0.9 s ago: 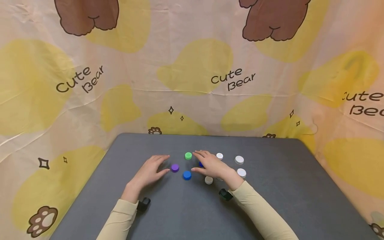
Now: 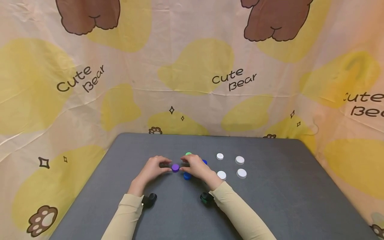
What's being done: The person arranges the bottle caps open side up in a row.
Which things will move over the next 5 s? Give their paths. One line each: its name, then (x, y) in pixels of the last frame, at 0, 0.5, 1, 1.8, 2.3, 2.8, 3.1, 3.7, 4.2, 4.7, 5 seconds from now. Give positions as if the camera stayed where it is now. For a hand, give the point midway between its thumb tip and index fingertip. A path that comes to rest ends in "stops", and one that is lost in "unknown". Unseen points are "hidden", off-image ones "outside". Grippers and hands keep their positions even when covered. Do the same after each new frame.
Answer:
purple bottle cap: (175, 167) (176, 167) (176, 167) (176, 167) (175, 166) (174, 169) (172, 173) (168, 178) (164, 180) (162, 181) (161, 180)
left hand: (169, 167) (171, 168) (172, 169) (172, 168) (172, 167) (171, 170) (169, 173) (164, 179) (161, 181) (159, 182) (158, 182)
right hand: (178, 165) (176, 168) (175, 168) (175, 169) (174, 169) (172, 171) (170, 175) (166, 181) (162, 182) stops

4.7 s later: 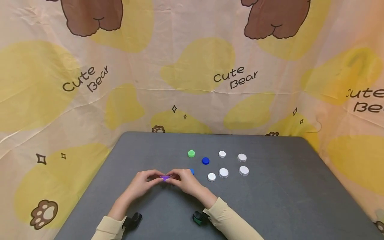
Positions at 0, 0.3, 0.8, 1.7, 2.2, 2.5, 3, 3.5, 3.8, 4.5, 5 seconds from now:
purple bottle cap: (165, 178) (164, 177) (164, 178) (161, 178) (158, 180) (156, 181) (153, 182) (150, 184) (148, 185) stops
left hand: (162, 179) (161, 179) (162, 178) (159, 179) (156, 181) (154, 182) (150, 184) (147, 185) (145, 186) (144, 187) (145, 183)
right hand: (163, 180) (163, 178) (164, 178) (160, 178) (157, 182) (155, 183) (152, 184) (150, 186) stops

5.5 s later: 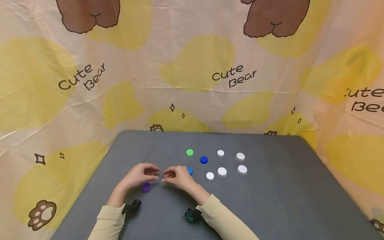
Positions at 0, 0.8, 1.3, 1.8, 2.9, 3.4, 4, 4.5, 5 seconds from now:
light blue bottle cap: (190, 171) (190, 171) (190, 171) (188, 171) (189, 171) (188, 171) (185, 171) (181, 173) (179, 173)
left hand: (156, 175) (174, 171) (183, 171) (185, 172) (185, 173) (185, 172) (182, 172) (179, 174) (176, 175)
right hand: (160, 178) (183, 167) (188, 166) (187, 169) (187, 172) (186, 172) (183, 172) (179, 174) (177, 174)

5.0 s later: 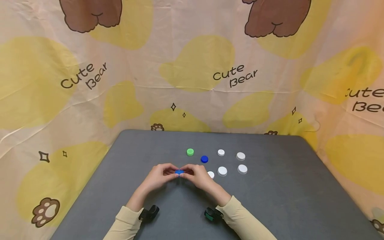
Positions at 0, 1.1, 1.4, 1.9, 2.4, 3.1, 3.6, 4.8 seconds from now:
light blue bottle cap: (179, 172) (176, 173) (176, 173) (175, 173) (172, 172) (167, 173) (164, 178) (162, 186)
left hand: (177, 174) (174, 174) (174, 173) (173, 173) (170, 174) (164, 175) (161, 179) (159, 187)
right hand: (177, 173) (175, 172) (175, 172) (175, 172) (171, 174) (166, 175) (164, 181) (162, 188)

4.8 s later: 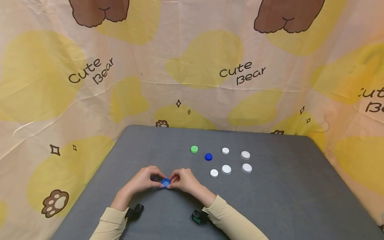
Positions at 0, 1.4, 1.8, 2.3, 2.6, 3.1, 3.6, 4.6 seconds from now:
left hand: (163, 183) (180, 173) (192, 172) (202, 173) (206, 174) (211, 175) (211, 177) (212, 178)
right hand: (166, 184) (185, 177) (197, 173) (209, 172) (214, 174) (215, 176) (214, 177) (213, 178)

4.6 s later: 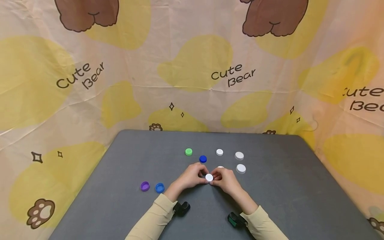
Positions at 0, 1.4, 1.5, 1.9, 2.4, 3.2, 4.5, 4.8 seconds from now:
small white bottle cap: (209, 177) (195, 176) (195, 176) (191, 178) (188, 178) (185, 179) (181, 179) (180, 178)
left hand: (206, 179) (194, 178) (193, 178) (189, 179) (186, 178) (182, 178) (179, 180) (179, 180)
right hand: (208, 180) (193, 179) (193, 179) (189, 180) (186, 179) (184, 181) (180, 178) (178, 180)

